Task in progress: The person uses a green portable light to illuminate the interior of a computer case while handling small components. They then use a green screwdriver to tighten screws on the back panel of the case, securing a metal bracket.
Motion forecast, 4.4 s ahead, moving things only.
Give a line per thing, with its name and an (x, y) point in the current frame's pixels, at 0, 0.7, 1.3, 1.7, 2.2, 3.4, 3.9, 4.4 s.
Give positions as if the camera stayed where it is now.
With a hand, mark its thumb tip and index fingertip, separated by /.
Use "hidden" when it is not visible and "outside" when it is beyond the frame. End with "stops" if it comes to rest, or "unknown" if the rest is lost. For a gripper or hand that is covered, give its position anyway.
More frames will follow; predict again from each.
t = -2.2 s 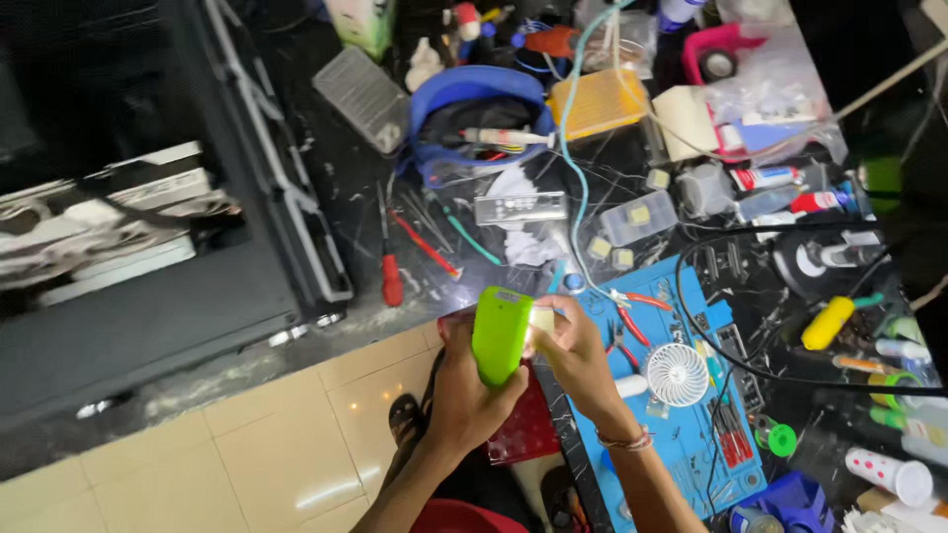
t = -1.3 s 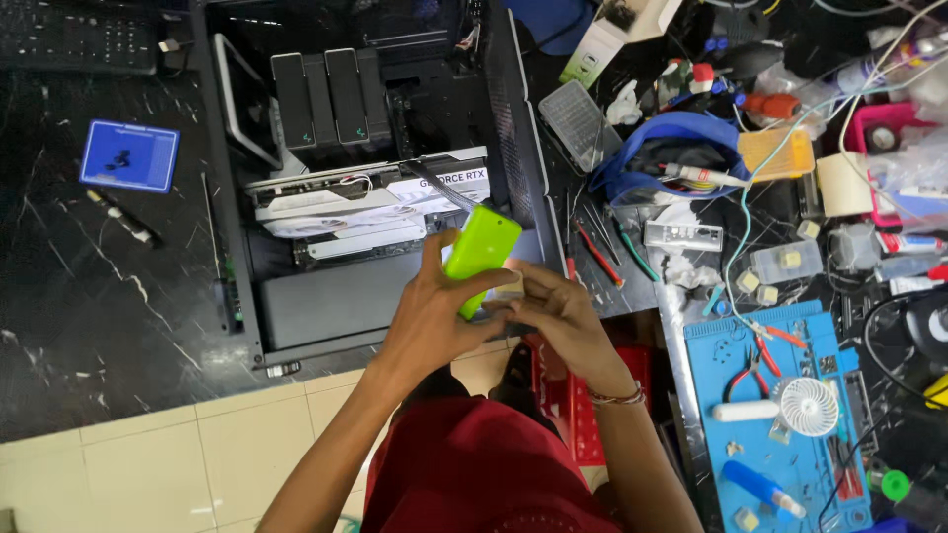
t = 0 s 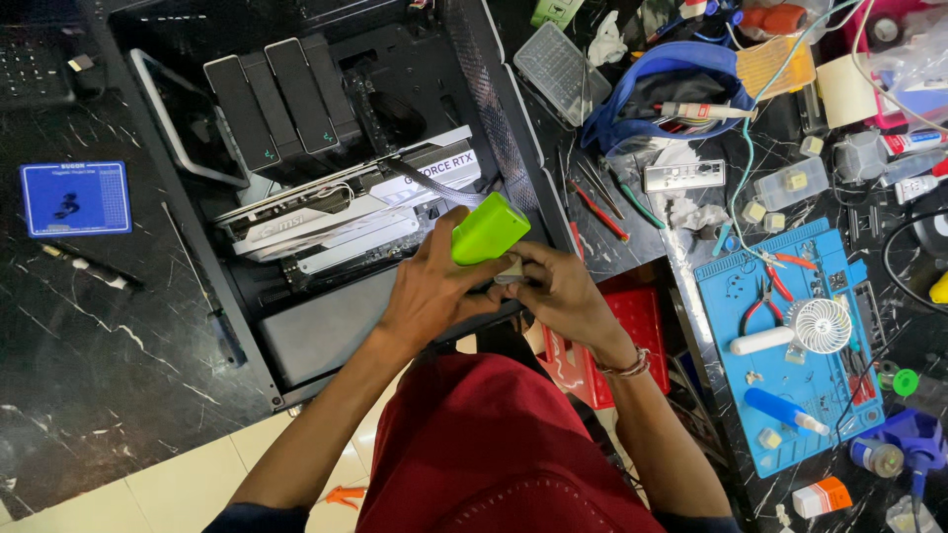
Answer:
green portable light: (487, 231) (482, 225) (480, 213) (468, 209) (449, 272) (466, 275) stops
left hand: (500, 280)/(506, 261) (499, 279)/(502, 256) (499, 262)/(500, 248) (494, 258)/(491, 238) (467, 322)/(481, 290) (469, 322)/(467, 250) (467, 322)/(470, 254) (467, 323)/(460, 252)
right hand: (510, 289)/(497, 246) (508, 288)/(497, 242) (510, 293)/(506, 238) (511, 295)/(509, 241) (519, 293)/(514, 240) (505, 278)/(510, 273) (506, 276)/(504, 252) (507, 276)/(511, 261)

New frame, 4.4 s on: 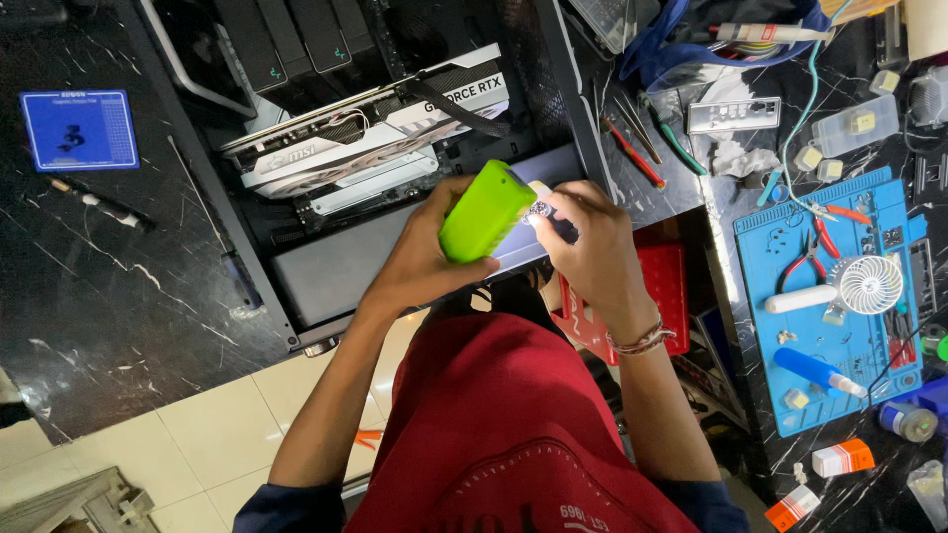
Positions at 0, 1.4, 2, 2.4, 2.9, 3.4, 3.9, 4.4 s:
green portable light: (486, 213) (490, 207) (487, 203) (486, 204) (494, 211) (615, 204) (754, 225) (738, 222)
small clear screw box with yellowish label: (539, 204) (539, 204) (539, 204) (539, 204) (546, 204) (677, 204) (786, 217) (743, 220)
left hand: (491, 262)/(485, 184) (499, 264)/(498, 187) (493, 254)/(488, 183) (494, 257)/(489, 184) (501, 264)/(501, 187) (631, 264)/(604, 166) (768, 260)/(746, 195) (753, 251)/(727, 199)
right hand: (535, 214)/(540, 198) (541, 218)/(548, 216) (546, 216)/(545, 198) (535, 214)/(534, 182) (531, 216)/(530, 179) (649, 218)/(684, 194) (765, 228)/(786, 215) (730, 234)/(751, 220)

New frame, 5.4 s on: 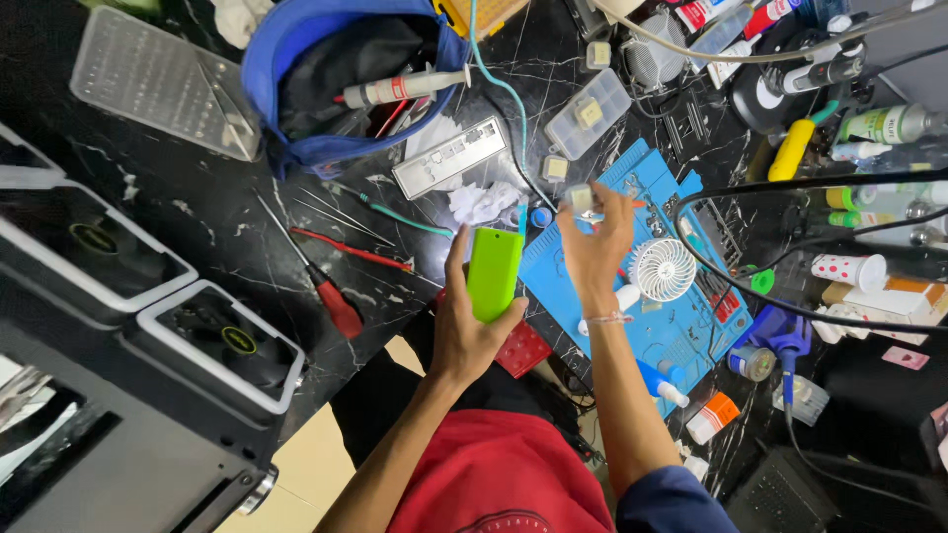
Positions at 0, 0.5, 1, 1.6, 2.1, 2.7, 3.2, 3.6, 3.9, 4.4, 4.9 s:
green portable light: (493, 272) (319, 484) outside outside outside outside outside outside outside outside (488, 352)
small clear screw box with yellowish label: (581, 198) (415, 309) (96, 521) outside (112, 530) outside outside outside (120, 511) (208, 473) (536, 290)
left hand: (524, 301)/(466, 226) (369, 524)/(277, 433) outside outside outside outside outside outside outside outside (522, 397)/(531, 349)
right hand: (564, 206)/(589, 185) (376, 385)/(340, 337) outside/(69, 500) outside/(87, 527) outside/(67, 528) outside/(74, 531) outside outside outside outside/(192, 489) (525, 313)/(547, 285)

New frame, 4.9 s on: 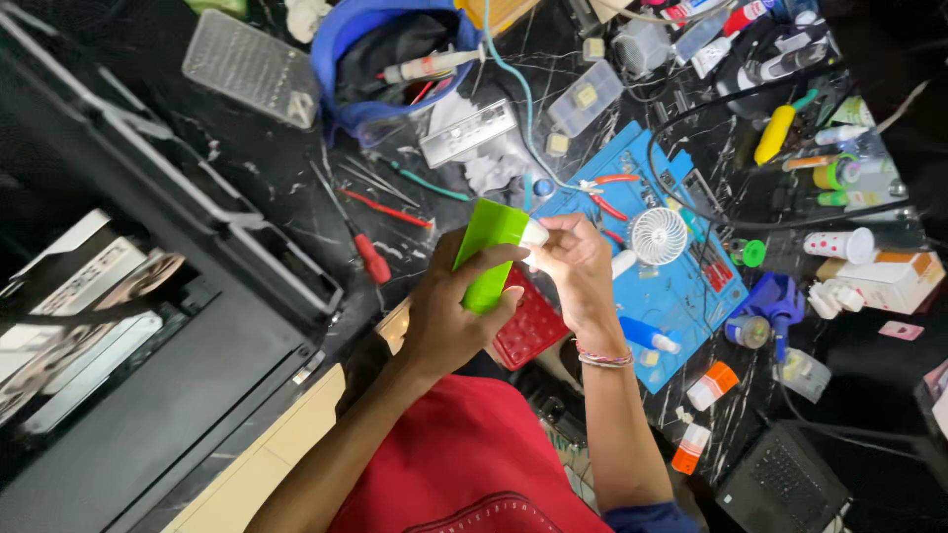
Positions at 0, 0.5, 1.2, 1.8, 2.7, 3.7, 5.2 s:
green portable light: (490, 255) (526, 206) (521, 203) (519, 202) (474, 247) (459, 282) (526, 398)
small clear screw box with yellowish label: (535, 234) (563, 169) (566, 149) (562, 160) stops
left hand: (518, 294)/(524, 250) (553, 230)/(552, 196) (548, 226)/(546, 193) (545, 225)/(543, 193) (503, 271)/(496, 232) (477, 328)/(493, 275) (524, 437)/(535, 376)
right hand: (525, 249)/(543, 225) (554, 176)/(575, 160) (573, 135)/(592, 122) (585, 157)/(592, 140) (532, 217)/(537, 218) (502, 292)/(509, 279) (570, 400)/(580, 390)

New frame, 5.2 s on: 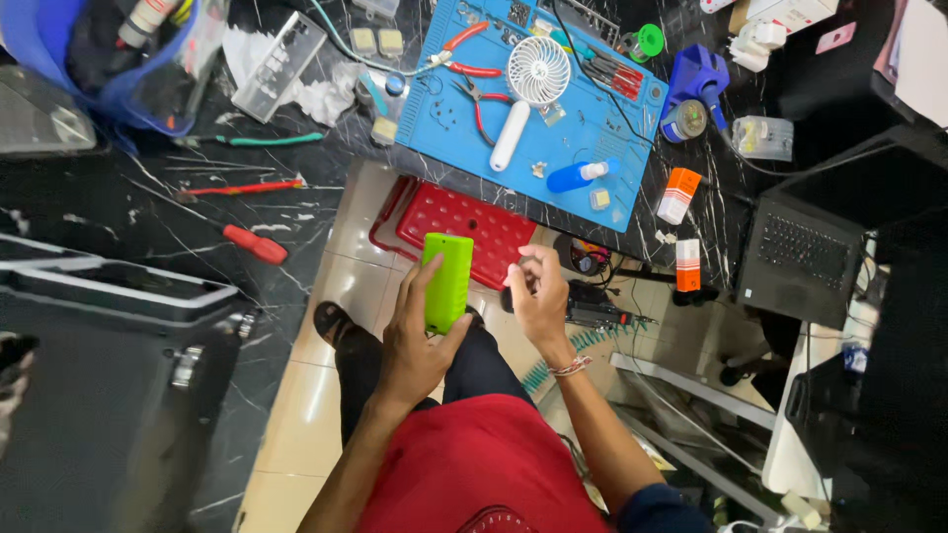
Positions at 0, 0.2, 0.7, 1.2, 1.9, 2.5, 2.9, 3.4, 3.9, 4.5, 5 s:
green portable light: (446, 281) (519, 282) (579, 304) (558, 322) outside outside outside outside (353, 326) (605, 240) (545, 271)
small clear screw box with yellowish label: (600, 198) (600, 198) (601, 202) (591, 221) (255, 502) outside outside outside (423, 307) (654, 243) (632, 261)
left hand: (467, 320)/(441, 255) (540, 312)/(513, 257) (604, 319)/(610, 291) (588, 336)/(585, 303) (293, 511)/(233, 521) outside outside (23, 532)/(2, 521) (400, 351)/(391, 322) (634, 267)/(632, 233) (576, 286)/(572, 260)
right hand: (515, 270)/(521, 255) (577, 252)/(581, 240) (593, 213)/(603, 191) (582, 227)/(594, 207) (274, 497)/(245, 449) (74, 511)/(3, 506) (78, 503)/(6, 505) (102, 478)/(13, 463) (429, 322)/(423, 273) (644, 263)/(637, 227) (625, 279)/(611, 246)

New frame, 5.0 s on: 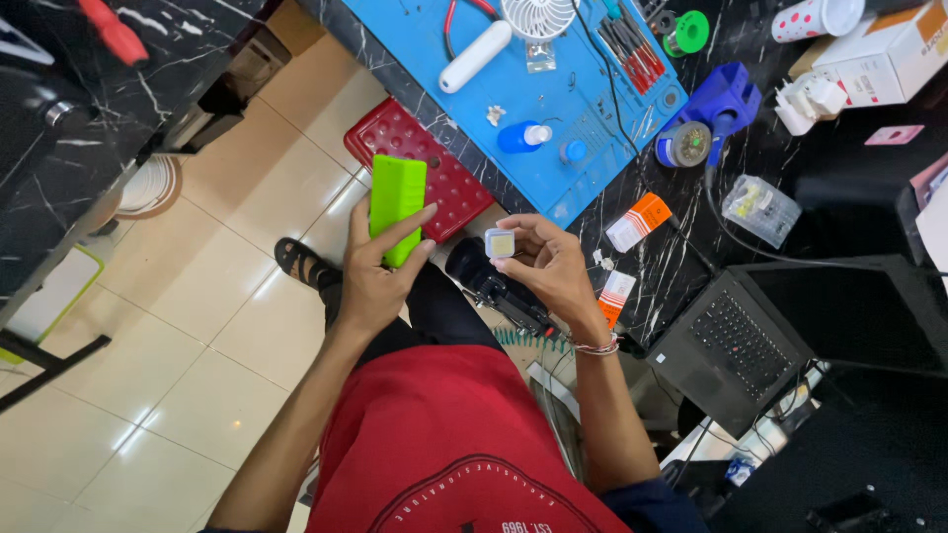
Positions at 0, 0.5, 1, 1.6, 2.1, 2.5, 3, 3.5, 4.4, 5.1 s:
green portable light: (397, 207) (324, 220) (370, 221) (126, 250) outside outside outside outside outside outside
small clear screw box with yellowish label: (501, 244) (471, 242) (540, 215) (155, 259) outside outside outside stops
left hand: (429, 244)/(431, 209) (368, 251)/(365, 221) (403, 254)/(408, 227) (218, 276)/(173, 252) outside outside outside outside outside outside
right hand: (493, 264)/(498, 222) (473, 258)/(472, 217) (526, 217)/(541, 198) (231, 272)/(207, 213) outside outside outside outside outside outside

